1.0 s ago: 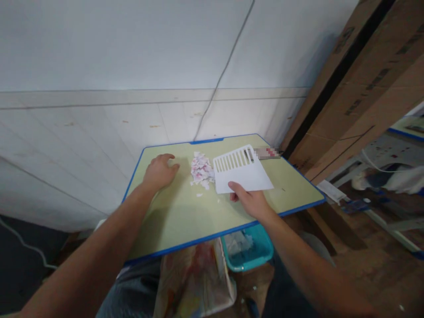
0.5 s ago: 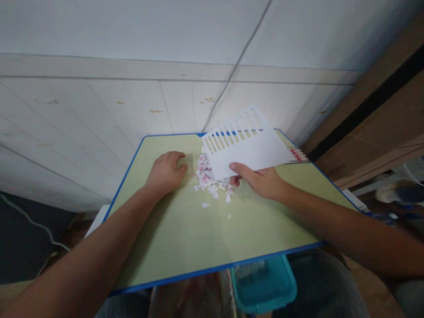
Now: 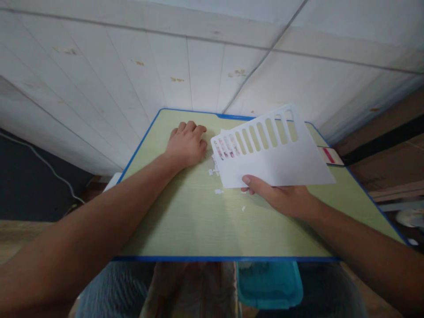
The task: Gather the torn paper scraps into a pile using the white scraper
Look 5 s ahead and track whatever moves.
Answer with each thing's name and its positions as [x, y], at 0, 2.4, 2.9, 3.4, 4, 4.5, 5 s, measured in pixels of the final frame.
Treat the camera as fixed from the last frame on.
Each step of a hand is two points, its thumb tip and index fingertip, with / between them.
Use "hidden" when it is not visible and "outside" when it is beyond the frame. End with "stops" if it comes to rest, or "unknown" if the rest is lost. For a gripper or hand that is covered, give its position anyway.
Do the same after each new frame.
white slotted plastic scraper: [272, 153] [251, 190] [254, 184] [271, 156] [279, 143] [260, 167] [258, 178]
pile of torn paper scraps: [225, 152] [225, 152] [225, 152] [225, 152] [228, 158] [237, 160] [237, 160]
right hand: [242, 177]/[252, 193] [260, 225]/[256, 205] [262, 221]/[249, 209] [261, 194]/[262, 190] [254, 173]/[259, 170] [255, 200]/[250, 188] [262, 214]/[255, 203]

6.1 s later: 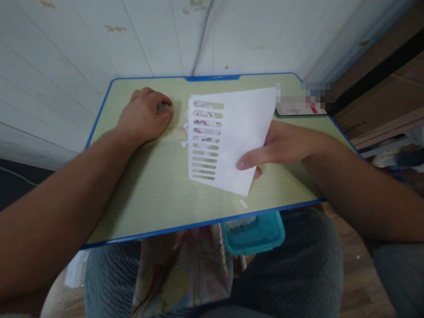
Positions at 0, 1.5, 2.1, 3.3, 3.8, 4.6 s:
white slotted plastic scraper: [229, 141] [243, 100] [258, 90] [207, 155] [210, 144] [253, 93]
right hand: [235, 172]/[230, 163] [231, 143]/[242, 138] [241, 134]/[251, 130] [205, 209]/[222, 201] [204, 200]/[224, 193] [219, 133]/[236, 149]

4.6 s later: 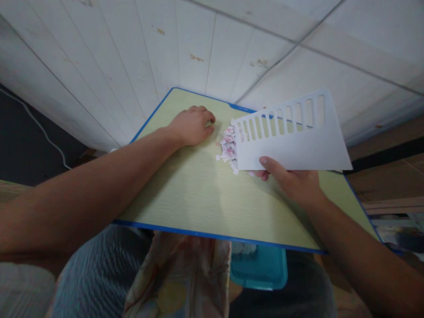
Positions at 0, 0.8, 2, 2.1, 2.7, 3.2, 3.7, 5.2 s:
white slotted plastic scraper: [295, 138] [299, 138] [288, 144] [285, 147] [274, 153] [257, 178] [264, 165] [293, 138]
right hand: [254, 158]/[263, 176] [263, 161]/[275, 176] [256, 167]/[271, 180] [256, 174]/[270, 183] [257, 186]/[269, 186] [256, 208]/[264, 203] [256, 194]/[267, 192] [259, 163]/[275, 171]

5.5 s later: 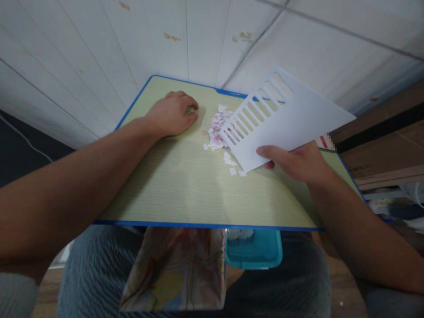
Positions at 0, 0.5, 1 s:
white slotted plastic scraper: [282, 121] [248, 167] [260, 136]
right hand: [251, 153]/[267, 156] [247, 201]/[255, 193] [245, 172]/[260, 177]

